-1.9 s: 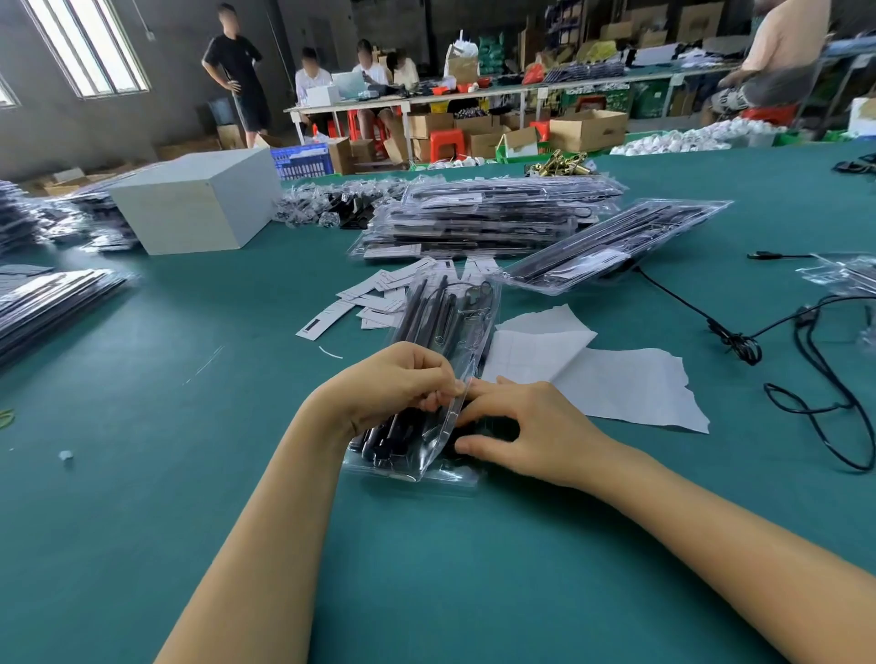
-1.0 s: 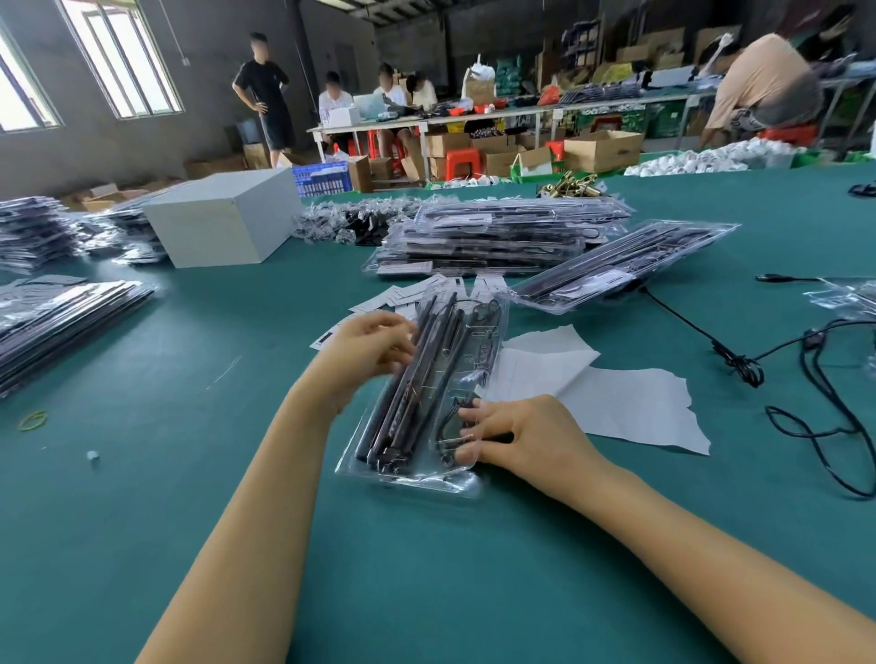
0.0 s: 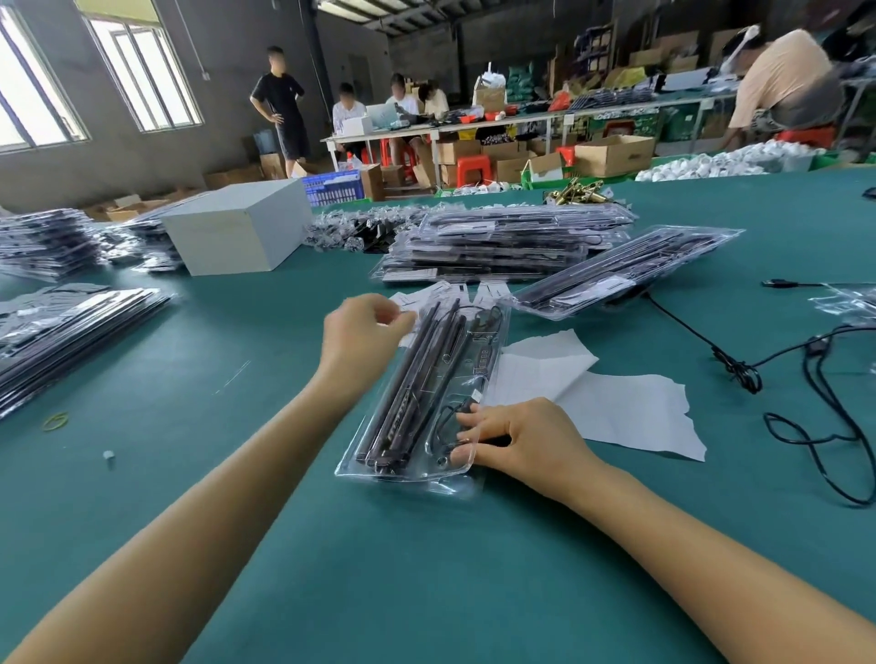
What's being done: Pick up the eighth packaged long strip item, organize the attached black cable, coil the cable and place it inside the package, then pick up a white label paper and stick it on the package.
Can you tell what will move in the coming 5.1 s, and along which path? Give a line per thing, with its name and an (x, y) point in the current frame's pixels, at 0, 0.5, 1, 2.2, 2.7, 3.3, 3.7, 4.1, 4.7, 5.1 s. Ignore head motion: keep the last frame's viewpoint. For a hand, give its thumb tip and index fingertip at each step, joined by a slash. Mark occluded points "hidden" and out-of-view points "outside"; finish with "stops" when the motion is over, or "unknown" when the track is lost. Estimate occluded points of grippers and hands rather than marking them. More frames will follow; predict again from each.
white paper label: (408, 333) (553, 446) (544, 462) (501, 448) (490, 427) (464, 413) (458, 418) (456, 420) (449, 417) (448, 414)
left hand: (413, 309)/(408, 321) (536, 482)/(517, 467) (530, 492)/(506, 487) (508, 556)/(473, 499) (511, 558)/(485, 487) (521, 505)/(475, 460) (511, 549)/(469, 481) (504, 548)/(471, 488) (500, 549)/(470, 507) (480, 448)/(455, 496)
right hand: (449, 457)/(450, 442) (488, 454)/(478, 424) (510, 402)/(468, 448) (496, 429)/(468, 435) (509, 410)/(521, 392) (486, 402)/(506, 391) (480, 406)/(486, 395) (471, 407)/(482, 400) (469, 429)/(443, 426) (466, 447)/(436, 422)

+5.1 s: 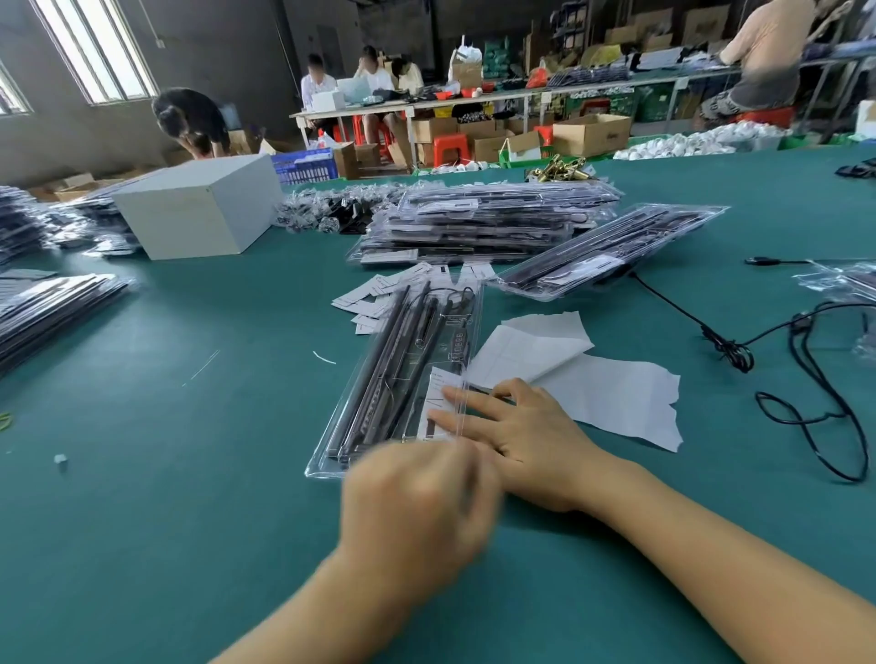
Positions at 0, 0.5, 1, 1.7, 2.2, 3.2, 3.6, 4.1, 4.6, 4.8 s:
clear blister package of black rods: (401, 372) (437, 365) (437, 364) (440, 365) (457, 352) (436, 312) (441, 310) (530, 349) (549, 380) (517, 363)
white paper label: (439, 404) (464, 396) (473, 400) (484, 392) (515, 360) (568, 310) (567, 302) (638, 314) (646, 325) (598, 304)
left hand: (474, 439)/(448, 491) (436, 411)/(405, 370) (458, 431)/(442, 387) (467, 430)/(444, 395) (441, 389)/(431, 385) (481, 355)/(483, 326) (475, 344)/(488, 326) (347, 306)/(387, 315) (386, 342)/(387, 350) (368, 354)/(371, 359)
right hand: (457, 437)/(423, 410) (486, 419)/(449, 400) (481, 423)/(478, 410) (481, 434)/(510, 429) (531, 404)/(552, 374) (619, 352)/(625, 347) (624, 339)/(627, 334) (697, 323)/(696, 321) (711, 322)/(709, 321) (675, 352)/(672, 347)

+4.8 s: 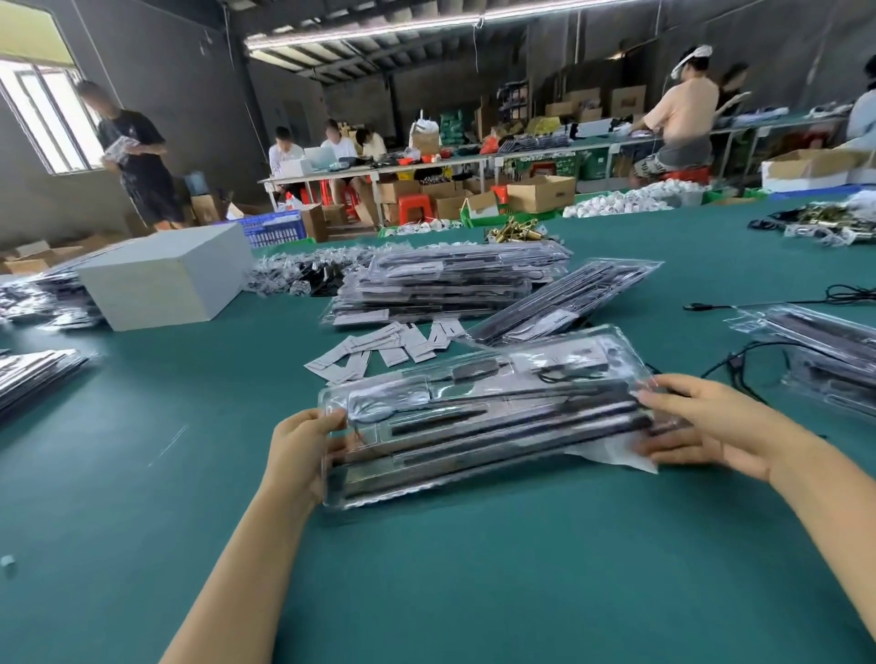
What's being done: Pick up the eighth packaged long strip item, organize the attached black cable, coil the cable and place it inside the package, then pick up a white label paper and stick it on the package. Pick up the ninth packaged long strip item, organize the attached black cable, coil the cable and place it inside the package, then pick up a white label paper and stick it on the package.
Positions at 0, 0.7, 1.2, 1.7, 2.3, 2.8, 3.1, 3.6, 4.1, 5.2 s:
clear blister package of black rods: (490, 416) (512, 386) (538, 275) (543, 302) (550, 296) (558, 298) stops
white paper label: (558, 356) (578, 322) hidden hidden hidden hidden hidden hidden hidden hidden
clear blister package of black rods with loose cord: (821, 334) (821, 334) (821, 334) (821, 334) (821, 334) (821, 334) (821, 334) outside outside (766, 266)
black USB cable: (680, 390) (680, 390) (680, 390) (680, 390) (680, 390) (680, 390) (680, 390) (680, 390) (670, 388) (621, 328)
left hand: (345, 416)/(348, 421) (337, 383)/(368, 399) (357, 380)/(380, 401) (365, 384)/(386, 405) (367, 385)/(391, 405) (367, 386)/(389, 406) (371, 387)/(390, 407) (373, 390)/(392, 409) (375, 392)/(393, 408) (409, 409)/(416, 411)
right hand: (631, 397)/(629, 391) (603, 385)/(594, 392) (611, 253)/(618, 260) (577, 296)/(590, 303) (591, 284)/(608, 298) (602, 330)/(605, 333) (771, 344)/(773, 322) (802, 365)/(846, 370) outside (760, 265)/(707, 251)

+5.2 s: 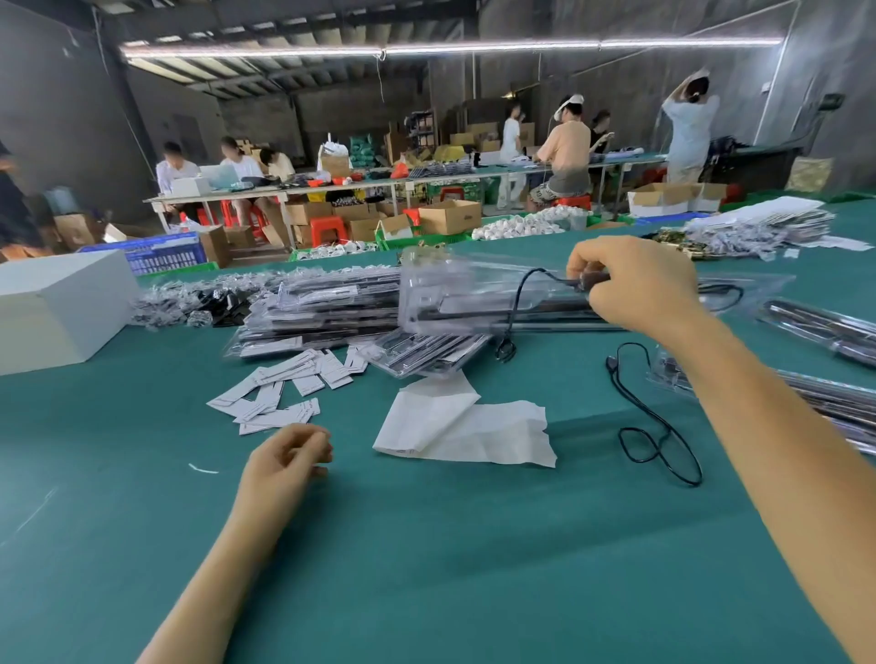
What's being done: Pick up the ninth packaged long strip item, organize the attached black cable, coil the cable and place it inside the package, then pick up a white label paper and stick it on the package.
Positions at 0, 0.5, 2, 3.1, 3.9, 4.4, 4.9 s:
clear blister package of black rods with loose cord: (582, 297) (580, 283) (441, 384) (431, 409) stops
black USB cable: (506, 345) (533, 316) (390, 509) (381, 516) (396, 537) (419, 387) (461, 363)
left hand: (322, 438)/(329, 440) (519, 358)/(505, 324) (261, 382)/(322, 402) (306, 459)/(321, 458) (298, 439)/(296, 475) (307, 453)/(345, 426) (401, 441)/(403, 448)
right hand: (608, 286)/(569, 277) (620, 290)/(586, 271) (488, 404)/(443, 383) (405, 472)/(428, 462) (382, 549)/(393, 512) (425, 402)/(427, 418) (467, 354)/(471, 389)

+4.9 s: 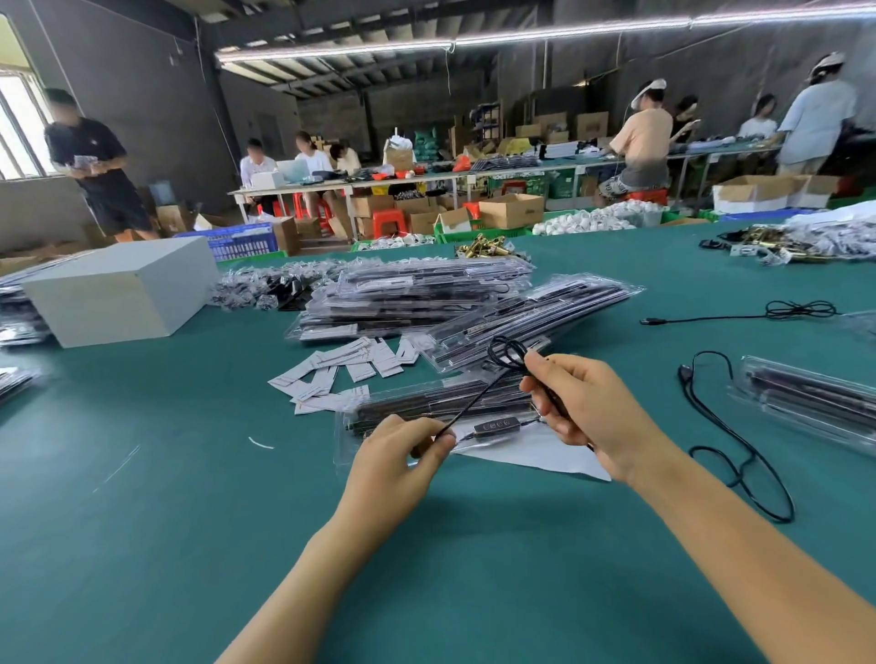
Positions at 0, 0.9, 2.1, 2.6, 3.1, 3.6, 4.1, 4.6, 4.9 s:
black USB cable: (517, 361) (502, 485) (486, 415) (446, 409) (450, 412) (423, 427) (444, 429) (435, 429) (424, 422)
left hand: (449, 437)/(451, 445) (415, 458)/(426, 449) (469, 428)/(470, 404) (426, 405)/(417, 446) (437, 407)/(456, 426) (415, 400)/(436, 396) (439, 416)/(461, 407) (440, 411)/(461, 413) (427, 403)/(445, 403)
right hand: (525, 352)/(526, 390) (482, 486)/(487, 462) (503, 410)/(525, 414) (512, 404)/(514, 413) (501, 388)/(503, 407) (458, 438)/(460, 451) (488, 490)/(463, 433) (492, 490)/(448, 410) (488, 487)/(433, 413)

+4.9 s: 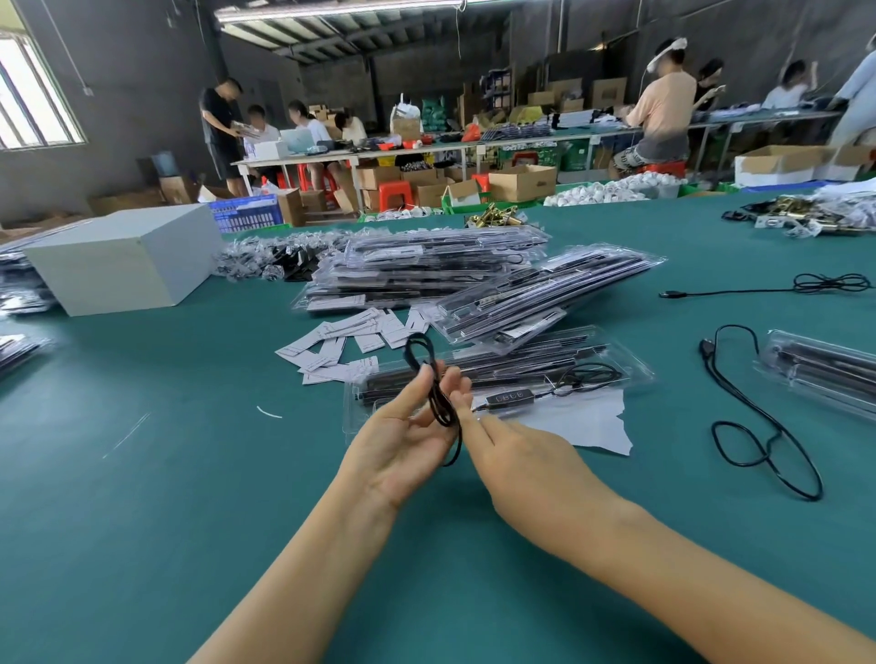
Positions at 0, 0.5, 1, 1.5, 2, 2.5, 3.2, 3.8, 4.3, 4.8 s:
black USB cable: (437, 392) (393, 374) (458, 404) (472, 416) (494, 393) (505, 375) (491, 383) (474, 408) (446, 435) (448, 458)
left hand: (440, 371)/(459, 372) (400, 354)/(410, 356) (467, 395)/(479, 400) (487, 413)/(501, 424) (471, 402)/(485, 406) (462, 390)/(473, 376) (444, 380)/(453, 376) (474, 399)/(471, 379) (418, 410)/(429, 412) (460, 470)/(434, 462)
right hand: (502, 458)/(446, 383) (466, 435)/(465, 433) (489, 403)/(491, 381) (487, 407)/(482, 379) (495, 389)/(503, 389) (524, 359)/(533, 364) (505, 378)/(485, 381) (483, 404)/(471, 412) (443, 426)/(433, 434) (436, 446)/(434, 451)

